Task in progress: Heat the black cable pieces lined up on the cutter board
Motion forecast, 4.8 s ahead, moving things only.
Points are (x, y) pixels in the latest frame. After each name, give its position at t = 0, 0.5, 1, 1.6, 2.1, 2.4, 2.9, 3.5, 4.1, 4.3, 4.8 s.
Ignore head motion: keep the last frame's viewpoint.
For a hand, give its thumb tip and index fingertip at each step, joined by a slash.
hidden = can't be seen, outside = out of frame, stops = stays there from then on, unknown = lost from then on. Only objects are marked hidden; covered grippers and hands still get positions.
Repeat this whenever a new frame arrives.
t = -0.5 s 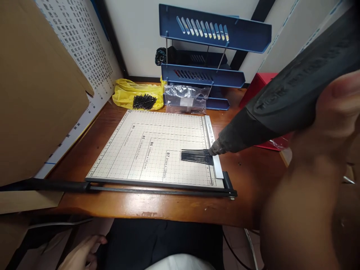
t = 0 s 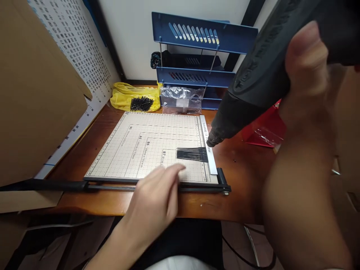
dark gray heat gun: (287, 45) (278, 33) (266, 29) (253, 36) (252, 34) (249, 38) (251, 47) (253, 40) (250, 37) (249, 37) (257, 33)
bunch of black cable pieces: (192, 154) (184, 151) (179, 151) (182, 151) (184, 150) (183, 149) (182, 147) (183, 144) (183, 142) stops
left hand: (174, 182)/(187, 174) (193, 168)/(184, 144) (173, 168)/(169, 148) (186, 169)/(179, 147) (178, 143)/(173, 143) (188, 160)/(182, 143) (181, 154)/(180, 145) (185, 149)/(181, 145) (181, 138)/(179, 140) (180, 147)/(176, 142) (172, 137)/(172, 141)
right hand: (305, 40)/outside (261, 52)/(258, 15) (272, 41)/(247, 22) (250, 50)/(236, 22) (248, 51)/(237, 32) (249, 46)/(244, 18) (257, 40)/(257, 7) (247, 53)/(251, 15) unknown

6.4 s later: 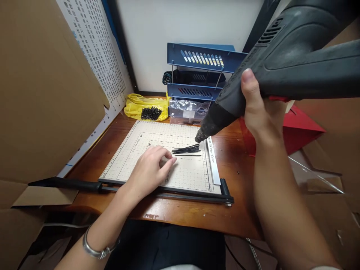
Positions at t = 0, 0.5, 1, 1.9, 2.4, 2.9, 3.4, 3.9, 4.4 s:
dark gray heat gun: (270, 64) (238, 99) (236, 105) (250, 119) (256, 117) stops
bunch of black cable pieces: (187, 150) (187, 150) (187, 150) (189, 152) (188, 152) (187, 156) stops
right hand: (254, 72)/(258, 63) (279, 90)/(233, 93) (260, 109)/(238, 98) (252, 129)/(246, 116) (194, 128)/(196, 137) (201, 150)/(188, 145) (200, 153)/(188, 146) (200, 151)/(193, 141) (193, 163)/(194, 169)

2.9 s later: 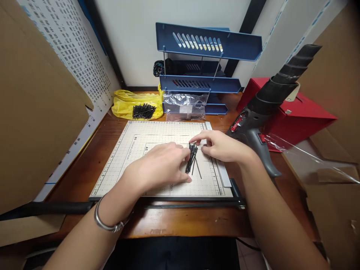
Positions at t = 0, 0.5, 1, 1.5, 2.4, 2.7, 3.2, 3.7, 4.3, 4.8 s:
left hand: (190, 180)/(182, 167) (193, 178)/(183, 168) (197, 174)/(184, 165) (189, 179)/(184, 172) (195, 169)/(192, 163) (195, 166)/(190, 163) (196, 166)/(192, 163) (195, 169)/(194, 165) (194, 165)/(191, 165) (192, 165)/(188, 163)
right hand: (205, 149)/(190, 145) (205, 153)/(190, 146) (205, 151)/(195, 140) (199, 166)/(201, 171) (197, 159)/(205, 166) (196, 157)/(205, 164) (202, 157)/(205, 162) stops

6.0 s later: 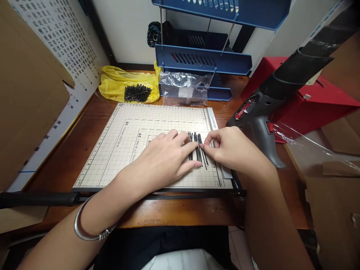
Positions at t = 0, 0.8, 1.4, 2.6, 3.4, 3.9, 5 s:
left hand: (200, 162)/(196, 146) (197, 160)/(194, 148) (196, 155)/(191, 151) (195, 157)/(192, 150) (198, 160)/(193, 151) (199, 177)/(180, 162) (190, 153)/(183, 158)
right hand: (206, 146)/(206, 151) (205, 145)/(207, 150) (209, 146)/(204, 151) (203, 147)/(203, 151) (202, 148)/(205, 152) (204, 138)/(192, 135) (210, 142)/(199, 137)

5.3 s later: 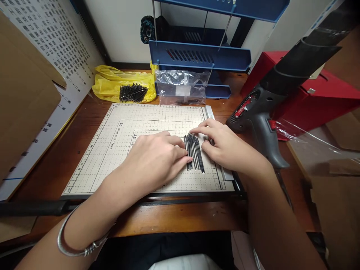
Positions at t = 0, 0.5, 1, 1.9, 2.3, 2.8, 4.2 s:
left hand: (189, 157)/(184, 158) (188, 158)/(184, 159) (190, 159)/(186, 155) (196, 173)/(190, 158) (196, 171)/(193, 155) (195, 169)/(190, 153) (194, 165)/(190, 153)
right hand: (204, 140)/(189, 136) (204, 141)/(187, 139) (205, 142)/(202, 137) (200, 150)/(206, 155) (198, 150)/(204, 155) (195, 154)/(204, 152) (197, 150)/(202, 154)

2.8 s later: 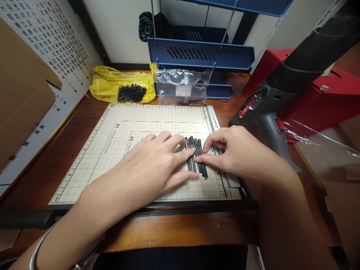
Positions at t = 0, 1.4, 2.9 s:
left hand: (197, 175)/(191, 157) (196, 170)/(191, 157) (197, 161)/(183, 161)

